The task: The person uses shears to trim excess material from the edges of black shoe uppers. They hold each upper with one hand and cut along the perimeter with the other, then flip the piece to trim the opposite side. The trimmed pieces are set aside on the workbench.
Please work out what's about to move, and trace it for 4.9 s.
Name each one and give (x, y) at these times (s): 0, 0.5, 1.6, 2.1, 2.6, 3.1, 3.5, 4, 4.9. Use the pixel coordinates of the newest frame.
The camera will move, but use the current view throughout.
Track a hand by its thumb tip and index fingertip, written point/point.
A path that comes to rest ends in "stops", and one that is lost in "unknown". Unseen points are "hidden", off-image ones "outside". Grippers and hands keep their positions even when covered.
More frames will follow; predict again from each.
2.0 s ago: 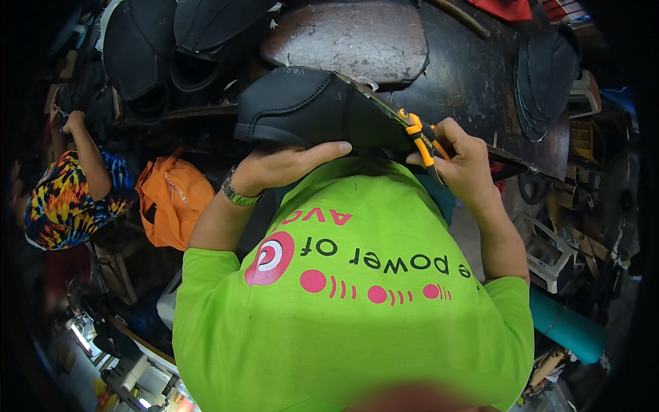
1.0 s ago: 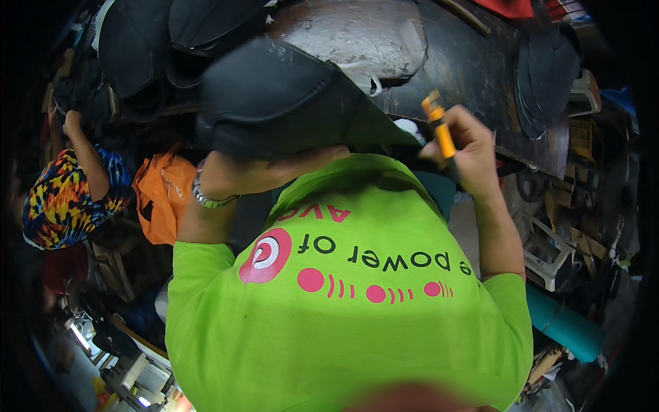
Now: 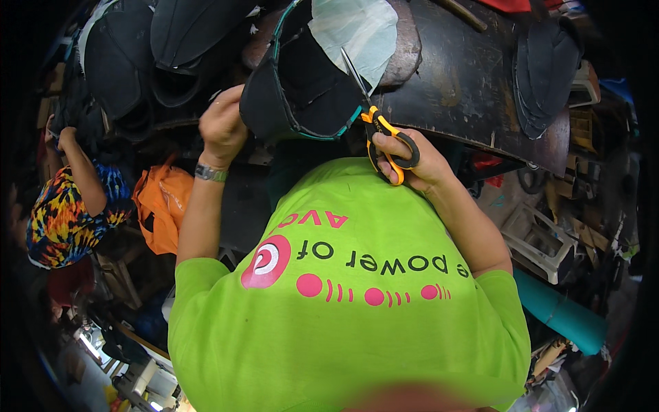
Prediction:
black shoe upper with teal trim: (317, 67) (323, 59) (344, 40) (353, 46) (360, 50) (351, 55) (369, 61) (365, 59) (363, 53)
yellow and black shears: (372, 115) (375, 109) (366, 143) (356, 142) (361, 137) (407, 103) (403, 106) (399, 109) (397, 137)
left hand: (249, 96)/(260, 80) (266, 20)/(280, 3) (266, 45)/(287, 16) (288, 49)/(298, 19) (308, 50)/(304, 14) (315, 27)/outside (355, 67)/(359, 31) (346, 71)/(344, 64) (348, 69)/(344, 66)
right hand: (372, 134)/(376, 148) (373, 129)/(377, 143) (386, 165)/(379, 192) (361, 174)/(358, 181) (350, 178)/(363, 174) (416, 110)/(408, 130) (410, 113)/(403, 133) (404, 126)/(396, 147) (424, 138)/(402, 174)

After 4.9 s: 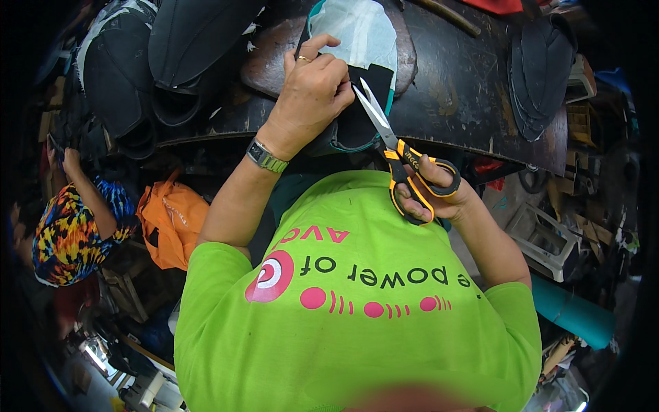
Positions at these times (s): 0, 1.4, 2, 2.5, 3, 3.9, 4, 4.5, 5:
black shoe upper with teal trim: (358, 68) (364, 65) (371, 72) (372, 75) (370, 76) (368, 74) (366, 73) (355, 69) (354, 60)
yellow and black shears: (395, 150) (382, 145) (382, 153) (382, 154) (381, 156) (385, 156) (387, 154) (423, 128) (473, 121)
left hand: (345, 85)/(340, 82) (355, 79)/(349, 76) (358, 92)/(353, 90) (357, 91)/(351, 89) (356, 89)/(349, 86) (353, 80)/(348, 75) (351, 79)/(346, 74) (285, 62)/(315, 57) (363, 102)/(362, 82)
right hand: (422, 151)/(402, 187) (413, 151)/(380, 189) (409, 159)/(383, 196) (408, 162)/(378, 193) (403, 165)/(382, 194) (397, 166)/(387, 191) (406, 162)/(396, 184) (427, 147)/(421, 156) (471, 152)/(485, 145)

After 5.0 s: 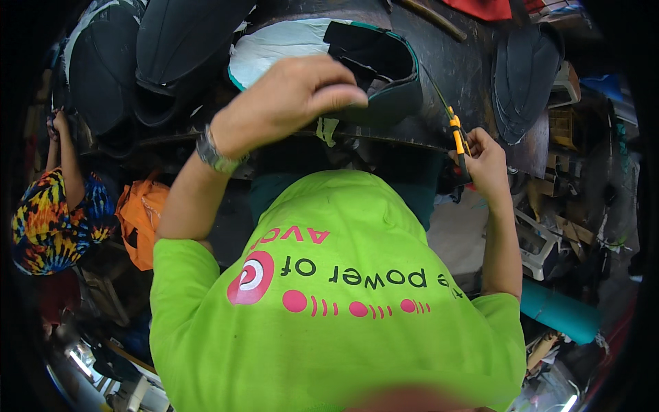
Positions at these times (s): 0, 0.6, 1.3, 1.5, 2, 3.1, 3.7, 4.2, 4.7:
black shoe upper with teal trim: (340, 60) (347, 88) (342, 90) (338, 94) (333, 93) (339, 97) (338, 93) stops
yellow and black shears: (454, 124) (460, 128) (430, 124) (428, 120) (433, 118) (440, 127) (439, 124) (437, 122) (430, 126)
left hand: (346, 102)/(346, 82) (346, 99)/(351, 75) (334, 81)/(353, 70) (340, 81)/(362, 66) (370, 82)/(364, 75) (381, 84)/(375, 79) (377, 81)/(373, 77) stops
right hand: (451, 153)/(465, 147) (475, 157)/(483, 141) (446, 151)/(453, 126) (444, 144)/(450, 119) (447, 143)/(456, 121) (451, 142)/(457, 122) (452, 141)/(456, 123) (443, 134)/(453, 116) (436, 130)/(442, 111)

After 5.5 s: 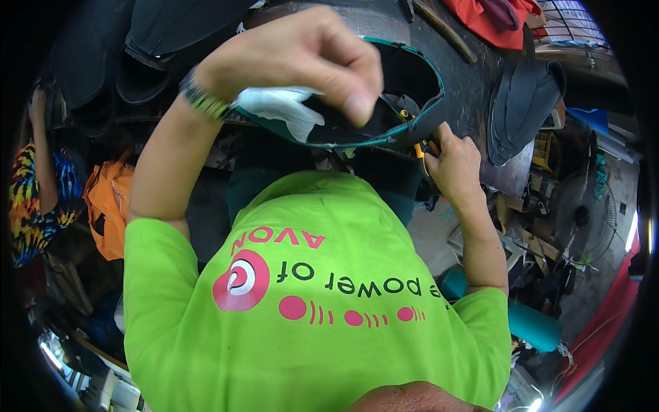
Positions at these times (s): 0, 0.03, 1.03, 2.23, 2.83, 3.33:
black shoe upper with teal trim: (340, 108) (369, 96) (361, 73) (356, 88) (354, 87) (359, 97)
yellow and black shears: (416, 142) (416, 145) (389, 158) (396, 169) (395, 176) (405, 177)
left hand: (377, 99)/(362, 87) (358, 123)/(334, 101) (316, 114)/(320, 85) (342, 116)/(357, 89) (351, 100)/(357, 91) (336, 122)/(344, 115)
right hand: (426, 152)/(435, 138) (425, 154)/(434, 139) (388, 175)/(381, 171) (414, 183)/(386, 182) (431, 200)/(394, 203) (437, 173)/(392, 182)

